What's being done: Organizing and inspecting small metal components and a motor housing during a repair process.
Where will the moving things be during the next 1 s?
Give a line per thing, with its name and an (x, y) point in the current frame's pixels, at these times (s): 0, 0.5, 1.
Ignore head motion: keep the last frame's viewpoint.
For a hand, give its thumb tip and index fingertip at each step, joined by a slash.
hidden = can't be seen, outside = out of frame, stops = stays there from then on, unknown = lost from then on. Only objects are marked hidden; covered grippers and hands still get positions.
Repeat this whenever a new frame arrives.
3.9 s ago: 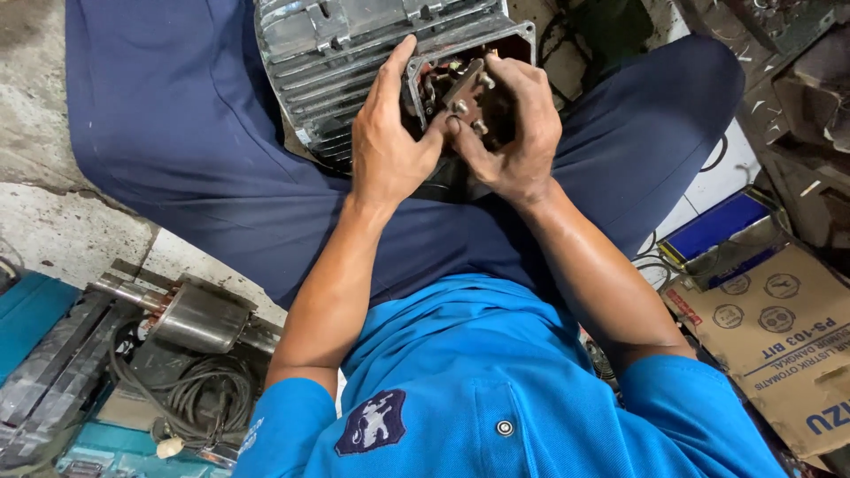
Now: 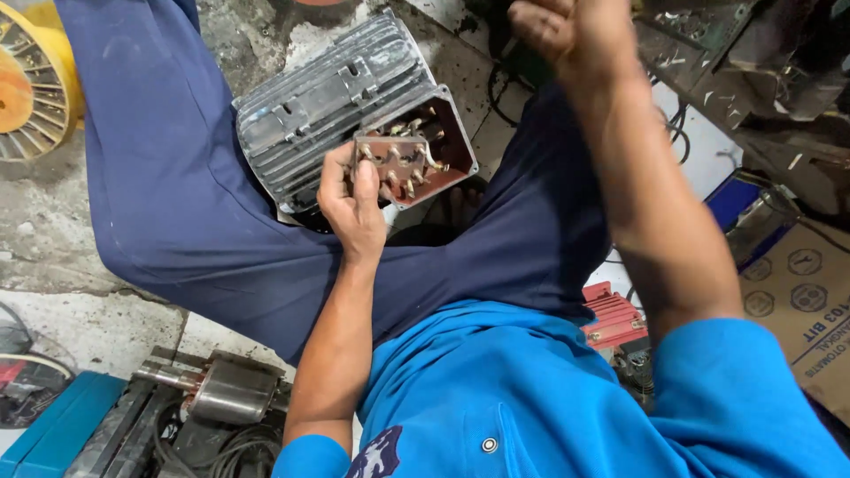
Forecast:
brown terminal block with studs: (392, 165) (379, 148) hidden
left hand: (363, 166)/(368, 151) (358, 148)/(362, 133) (343, 153)/(348, 147)
right hand: outside (401, 171)/(404, 129) (465, 128)/(470, 136)

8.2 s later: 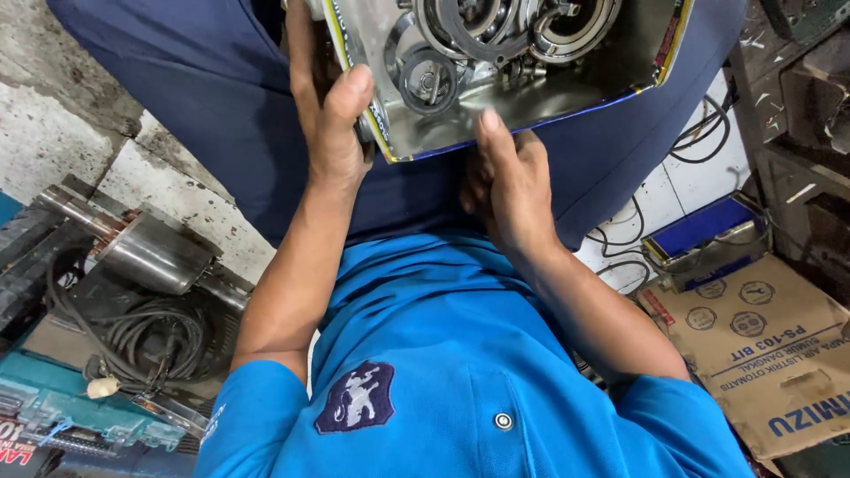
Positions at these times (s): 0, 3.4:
steel ball bearing: (571, 23) outside
left hand: (362, 89)/outside (425, 131)/(413, 128)
right hand: (492, 120)/(487, 158) (441, 57)/outside

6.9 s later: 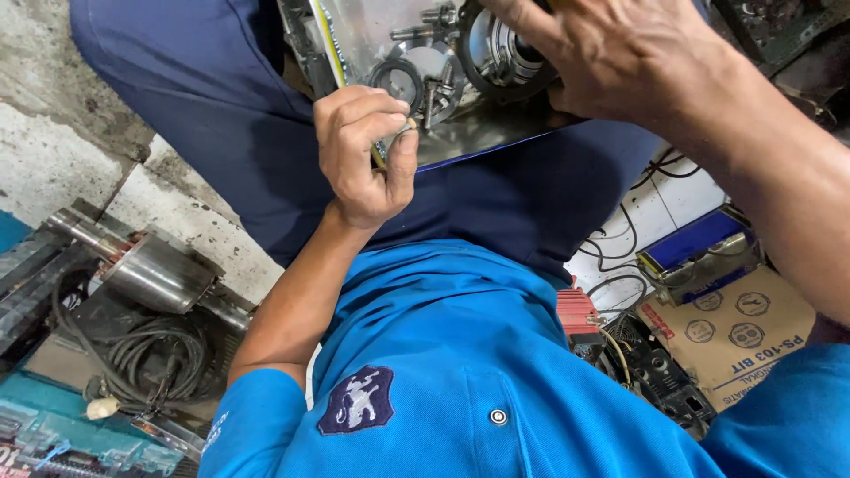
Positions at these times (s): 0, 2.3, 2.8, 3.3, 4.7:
large black gasket ring: hidden (516, 35) (478, 42) hidden (691, 45)

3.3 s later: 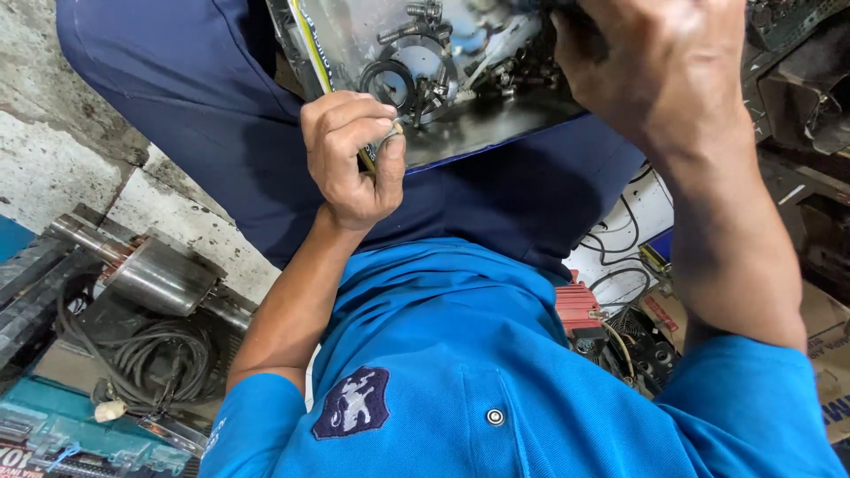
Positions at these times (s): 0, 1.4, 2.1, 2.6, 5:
rectangular metal parts tin: (452, 64) (458, 67) (466, 65) (466, 67) (481, 78)
large black gasket ring: hidden (689, 31) (809, 48) (723, 56) hidden
small brass screw: (396, 127) (390, 128) (386, 136) (394, 129) (411, 136)
left hand: (399, 131)/(387, 127) (394, 131)/(384, 126) (391, 140)/(382, 133) (399, 133)/(383, 130) (417, 136)/(408, 139)

